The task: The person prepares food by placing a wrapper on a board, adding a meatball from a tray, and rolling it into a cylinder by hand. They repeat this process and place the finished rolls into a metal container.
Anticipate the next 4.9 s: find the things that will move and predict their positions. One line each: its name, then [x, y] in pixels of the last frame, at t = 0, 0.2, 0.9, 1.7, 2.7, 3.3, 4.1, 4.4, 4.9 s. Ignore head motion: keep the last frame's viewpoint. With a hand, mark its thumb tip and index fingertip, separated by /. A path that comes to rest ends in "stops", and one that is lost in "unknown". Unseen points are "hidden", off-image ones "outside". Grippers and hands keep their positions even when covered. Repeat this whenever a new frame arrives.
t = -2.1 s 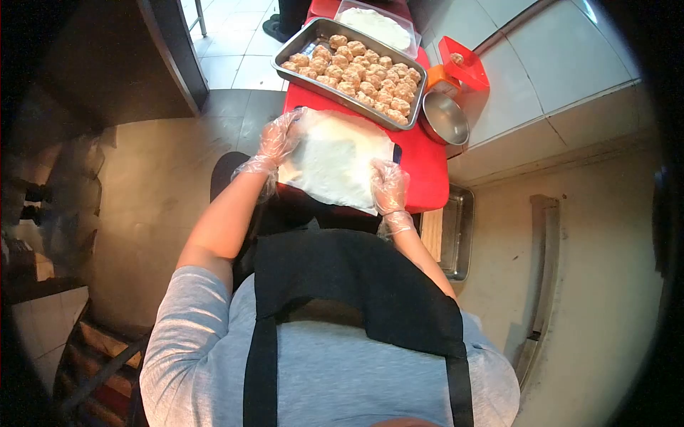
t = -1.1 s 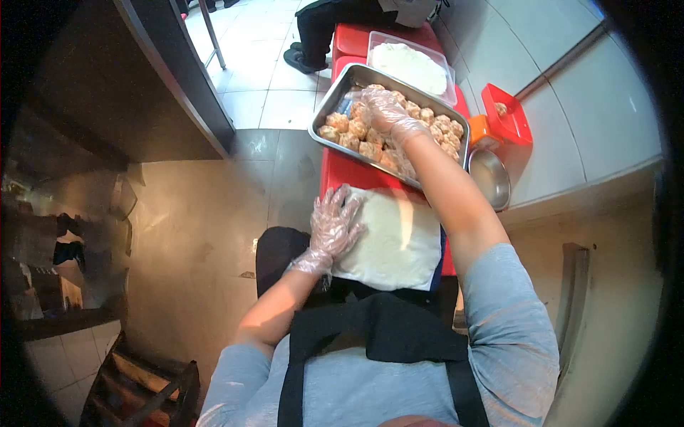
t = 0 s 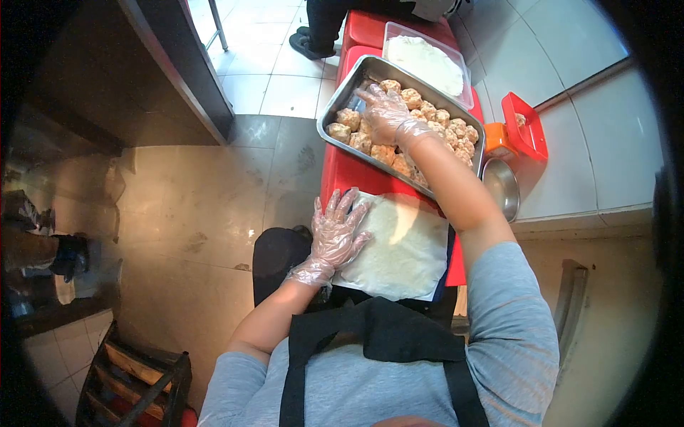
meatball filling: [370, 127] [369, 126] [428, 235] [413, 268] [404, 276] [392, 271] [377, 267] stops
left hand: [368, 237]/[367, 205] [367, 237]/[367, 205] [365, 238]/[366, 207] [406, 272]/[408, 262] [378, 274]/[379, 265] [382, 276]/[383, 265] [373, 271]/[372, 263] [372, 273]/[372, 266] [378, 273]/[378, 265]
right hand: [378, 128]/[366, 116] [378, 125]/[364, 109] [421, 244]/[415, 226] [410, 276]/[415, 261] [419, 278]/[418, 272] [399, 282]/[405, 268] [386, 275]/[389, 266] [386, 274]/[389, 269] [382, 270]/[386, 268]

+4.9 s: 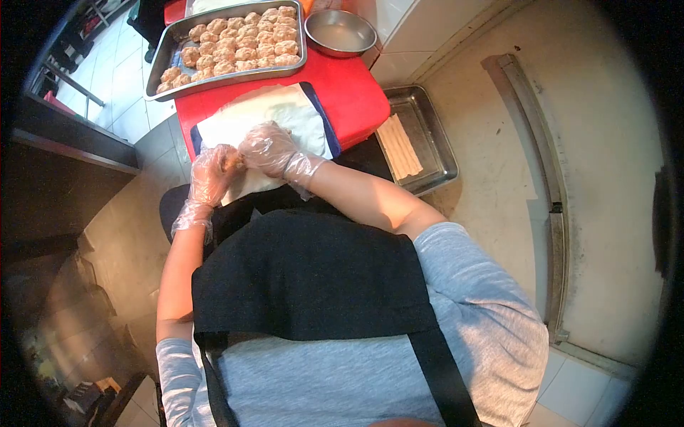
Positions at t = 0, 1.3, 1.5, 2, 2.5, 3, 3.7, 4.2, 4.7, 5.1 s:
meatball filling: [235, 161] [233, 161] [242, 157] [266, 151] [279, 145] [287, 143] [295, 142] [270, 152] stops
left hand: [237, 162]/[233, 156] [230, 164]/[224, 156] [235, 166]/[228, 152] [252, 155]/[247, 144] [272, 151]/[271, 141] [291, 141]/[289, 134] [289, 144]/[285, 137] [261, 164]/[255, 132] [272, 155]/[270, 145] [266, 164]/[258, 130]
right hand: [244, 159]/[248, 155] [236, 165]/[241, 153] [254, 160]/[253, 148] [286, 156]/[281, 137] [294, 151]/[288, 138] [300, 146]/[298, 133] [316, 135]/[315, 125] [323, 143]/[318, 115] [291, 152]/[289, 138] [318, 122]/[317, 111]

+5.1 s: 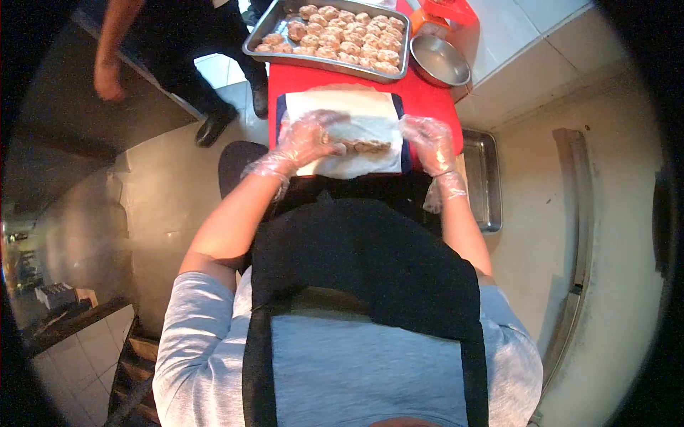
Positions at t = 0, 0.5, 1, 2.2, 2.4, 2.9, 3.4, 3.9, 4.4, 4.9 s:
thin white spring roll wrapper: [351, 126] [351, 126] [351, 126] [351, 126] [351, 126] [351, 126] [337, 122] [336, 118] [343, 112] [340, 115]
meatball filling: [353, 146] [348, 145] [347, 146] [335, 143] [335, 143] [337, 145] hidden hidden hidden hidden
left hand: [343, 153]/[347, 120] [334, 155]/[344, 117] [341, 150]/[344, 136] [297, 144]/[303, 122] [291, 145]/[299, 124] [312, 145]/[313, 133] [315, 159]/[319, 140] [317, 138]/[314, 133] [320, 111]/[325, 103] [317, 111]/[327, 100]
right hand: [402, 134]/[404, 124] [379, 152]/[385, 133] [350, 152]/[352, 140] [374, 152]/[382, 140] [378, 154]/[384, 144] [376, 153]/[378, 143] [359, 157]/[366, 146] [365, 141]/[371, 135] [334, 145]/[338, 129] [325, 152]/[331, 137]

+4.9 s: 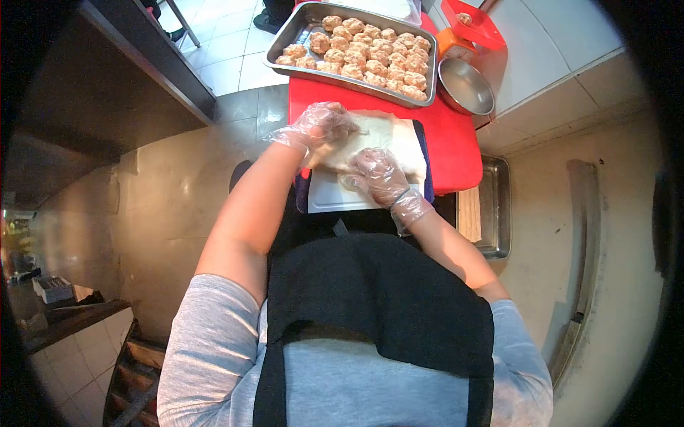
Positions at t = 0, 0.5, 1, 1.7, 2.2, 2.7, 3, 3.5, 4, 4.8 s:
thin white spring roll wrapper: [366, 142] [376, 145] [372, 146] [372, 149] [378, 147] [370, 157] [371, 156] [372, 155] [370, 151] [370, 149]
left hand: [341, 135]/[351, 124] [338, 132]/[354, 127] [336, 132]/[354, 125] [366, 143]/[382, 134] [366, 143]/[381, 134] [365, 142]/[380, 132] [365, 143]/[378, 133] [366, 143]/[379, 132] [368, 141]/[380, 130] [336, 135]/[351, 125]
right hand: [349, 181]/[355, 165] [332, 174]/[328, 162] [322, 175]/[315, 167] [370, 187]/[369, 169] [358, 188]/[353, 164] [387, 186]/[389, 149] [395, 188]/[400, 149] [393, 189]/[394, 167] [361, 185]/[371, 177] [327, 180]/[330, 169]

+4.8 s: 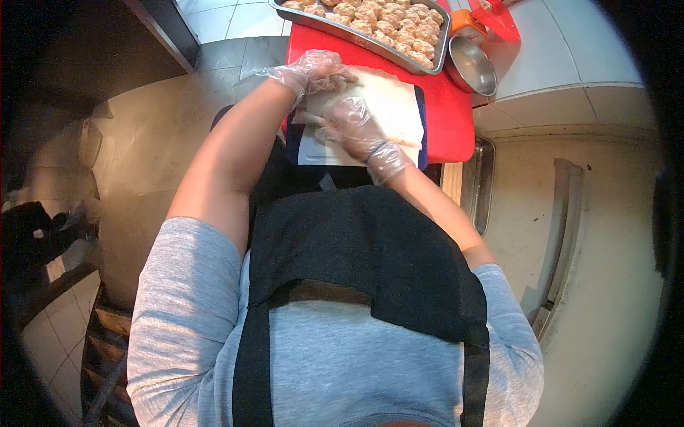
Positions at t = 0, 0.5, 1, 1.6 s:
left hand: [336, 87]/[352, 79] [335, 86]/[357, 79] [352, 105]/[360, 99] [351, 135]/[354, 126]
right hand: [323, 130]/[327, 120] [341, 129]/[337, 108] [362, 138]/[365, 129] [360, 135]/[366, 129]

